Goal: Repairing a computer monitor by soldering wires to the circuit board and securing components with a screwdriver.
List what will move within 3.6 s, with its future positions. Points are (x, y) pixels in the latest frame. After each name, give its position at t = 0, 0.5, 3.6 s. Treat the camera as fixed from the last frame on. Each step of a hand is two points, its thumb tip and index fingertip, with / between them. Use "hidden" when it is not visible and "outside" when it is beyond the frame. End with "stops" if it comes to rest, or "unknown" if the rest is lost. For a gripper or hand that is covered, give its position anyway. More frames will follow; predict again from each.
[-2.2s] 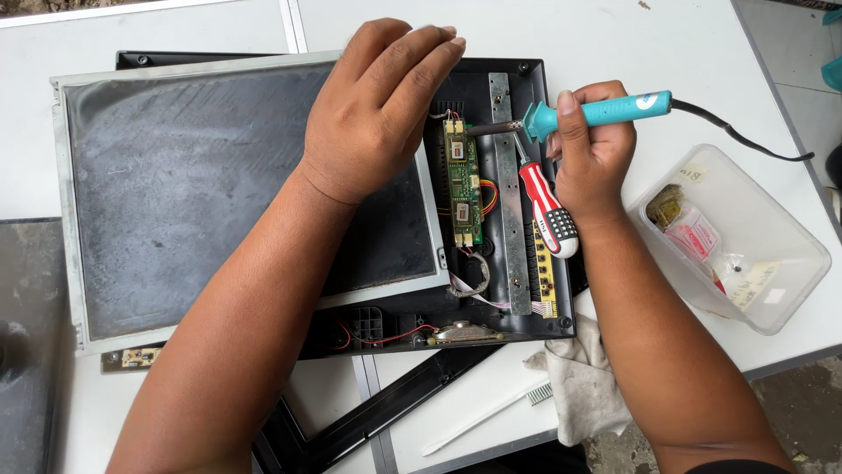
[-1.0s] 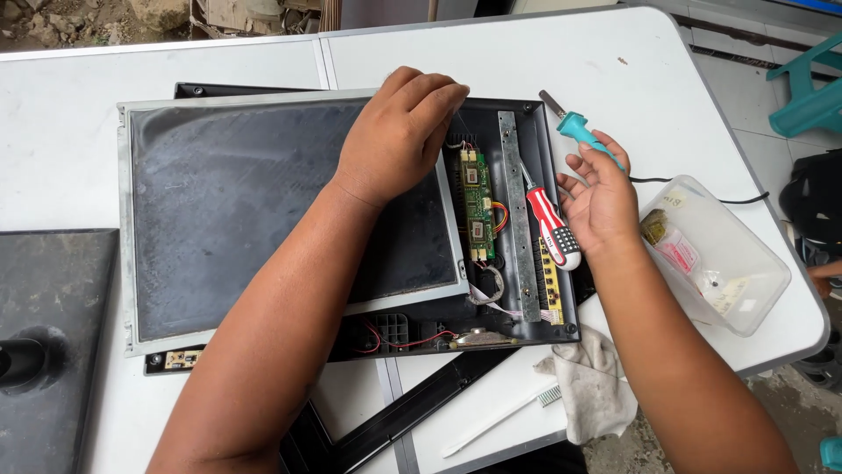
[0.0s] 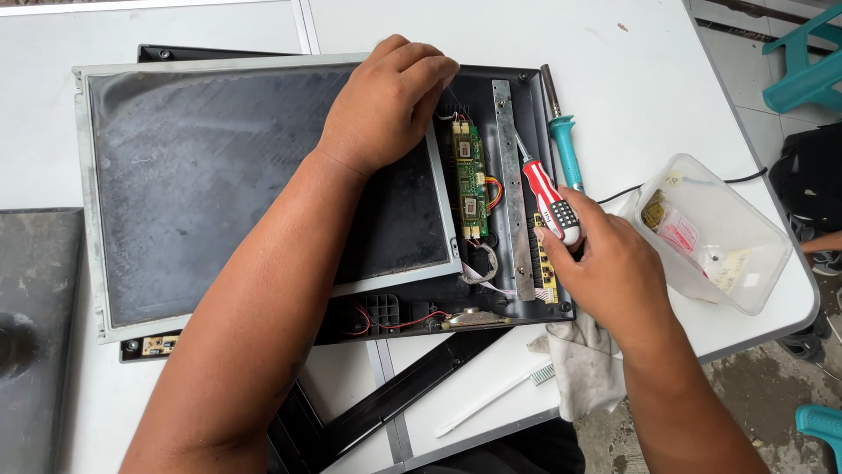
stars-and-stripes screwdriver: (543, 190) (661, 193) (690, 319)
right hand: (544, 235)/(562, 190) (734, 173)/(724, 141) (789, 352)/(741, 327)

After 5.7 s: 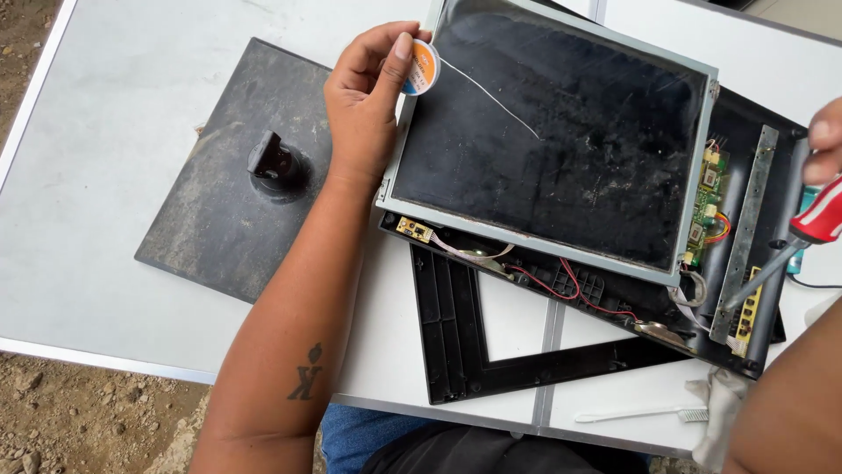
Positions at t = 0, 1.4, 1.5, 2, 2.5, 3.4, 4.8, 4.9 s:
teal soldering iron: (803, 217) (803, 217) (803, 217) (803, 217) (803, 217) (803, 217) outside outside
stars-and-stripes screwdriver: hidden (793, 266) (788, 268) (760, 278) outside outside outside outside
solder wire spool with orange label: (417, 67) (562, 6) (571, 18) (568, 48) (806, 135) outside outside outside
metal-framed LCD panel: (553, 132) (640, 119) (645, 119) (630, 125) (615, 126) stops
left hand: (406, 44)/(415, 31) outside outside (585, 22)/(588, 20) (821, 119)/outside (558, 264)/(588, 190) (534, 282)/(565, 199) (534, 281)/(564, 198)

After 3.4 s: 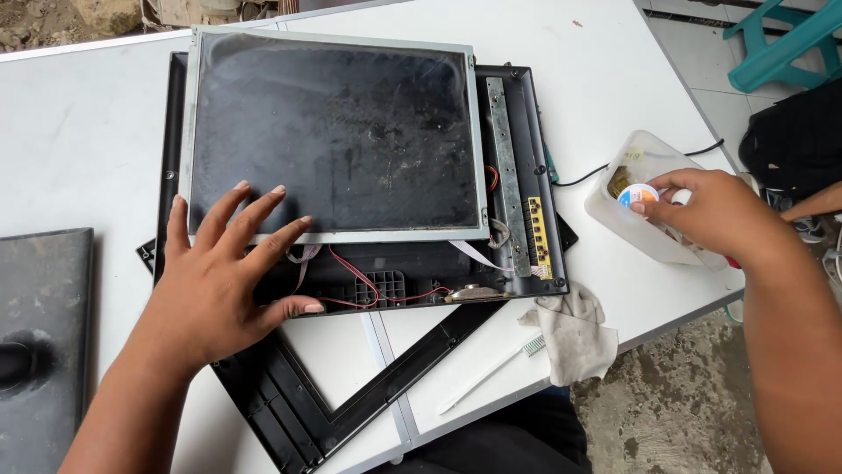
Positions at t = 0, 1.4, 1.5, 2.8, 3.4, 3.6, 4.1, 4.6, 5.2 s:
teal soldering iron: (551, 169) (637, 51) (647, 62) hidden hidden hidden hidden hidden hidden
stars-and-stripes screwdriver: (684, 201) (729, 129) (742, 139) hidden (592, 194) (483, 193) (266, 275) (184, 293) (132, 311)
left hand: (315, 300)/(302, 224) (310, 324)/(294, 239) (309, 324)/(294, 239) (310, 326)/(287, 235) (156, 237)/(149, 207) (158, 248)/(154, 214) (154, 240)/(167, 243) (165, 245)/(173, 249) (167, 239)/(166, 248)
right hand: (636, 201)/(647, 196) (624, 86)/(653, 81) (638, 96)/(669, 91) (567, 297)/(553, 309) (575, 274)/(576, 292) (523, 180)/(522, 147) (259, 271)/(256, 210) (166, 285)/(157, 225) (123, 314)/(124, 238)

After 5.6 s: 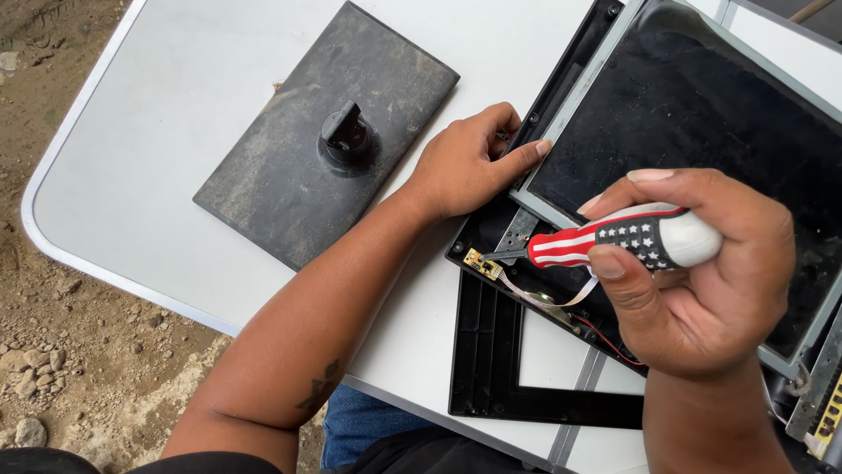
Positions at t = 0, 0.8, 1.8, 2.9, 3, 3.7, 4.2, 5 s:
stars-and-stripes screwdriver: (599, 244) (546, 244) (551, 258) (559, 226) (565, 237) (571, 268) (600, 250) (607, 232)
left hand: (544, 144)/(509, 148) (527, 144)/(508, 147) stops
right hand: (600, 244)/(665, 184) (518, 290)/(606, 204) (573, 294)/(633, 203) (631, 252)/(627, 201) (607, 294)/(622, 222) (591, 318)/(629, 221) (562, 254)/(622, 192) (611, 258)/(751, 124)

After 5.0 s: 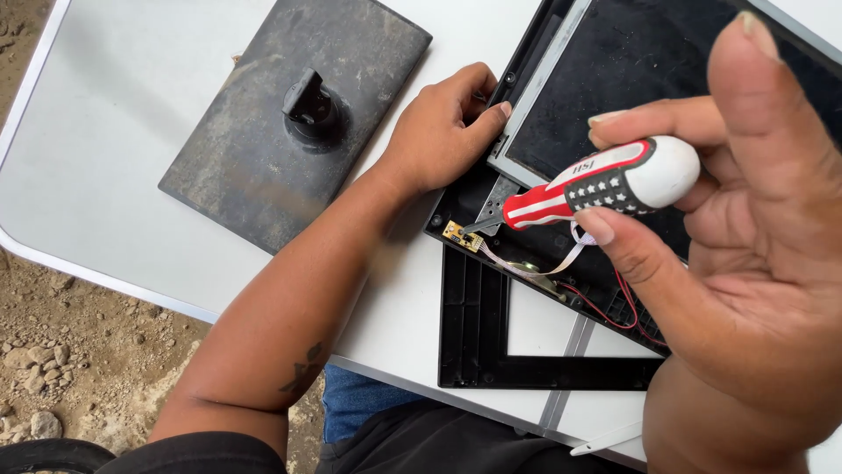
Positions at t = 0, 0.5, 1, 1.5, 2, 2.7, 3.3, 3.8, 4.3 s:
stars-and-stripes screwdriver: (579, 192) (550, 228) (566, 256) (581, 205) (600, 225) hidden hidden (532, 239) (537, 231)
right hand: (585, 221)/(728, 58) (527, 252)/(569, 128) (514, 263)/(571, 216) (614, 213)/(616, 186) (587, 205)/(635, 185) (464, 240)/(464, 235) (465, 231)/(473, 235) (480, 231)/(473, 229) (484, 230)/(476, 230)

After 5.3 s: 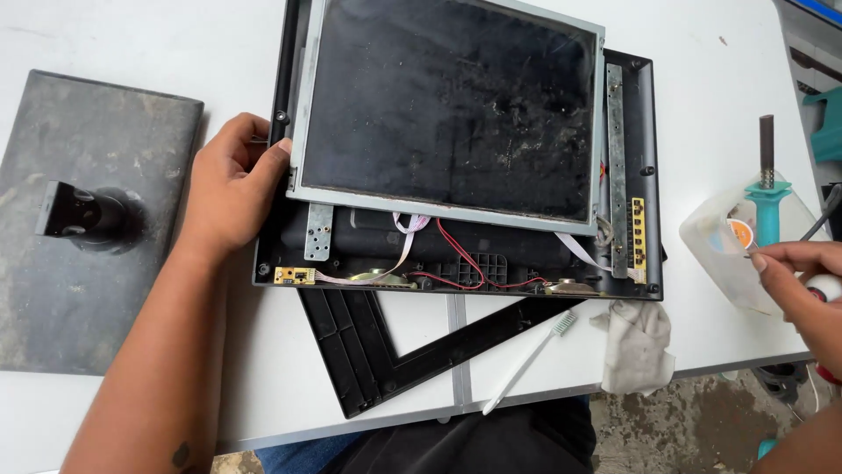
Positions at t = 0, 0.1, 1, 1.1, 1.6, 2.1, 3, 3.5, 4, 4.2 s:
stars-and-stripes screwdriver: (824, 292) (836, 347) outside outside outside (698, 259) (354, 245) (423, 254) (366, 230) (353, 247)
small yellow circuit board: (295, 275) (295, 275) (295, 275) (295, 275) (295, 275) (295, 275) (300, 270) (319, 241) (297, 248) (295, 267)
left hand: (286, 145)/(274, 157) (285, 146)/(274, 157) (282, 140)/(275, 146) (283, 140)/(277, 144) (281, 142)/(277, 146) (297, 141)/(284, 153) stops
right hand: (757, 258)/(755, 251) (784, 251)/(783, 248) (787, 265)/(783, 269) (794, 262)/(789, 265) (795, 258)/(813, 260) (618, 254)/(612, 236) (311, 281)/(313, 267) (340, 240)/(337, 251) (312, 257)/(309, 243) (302, 292)/(307, 256)

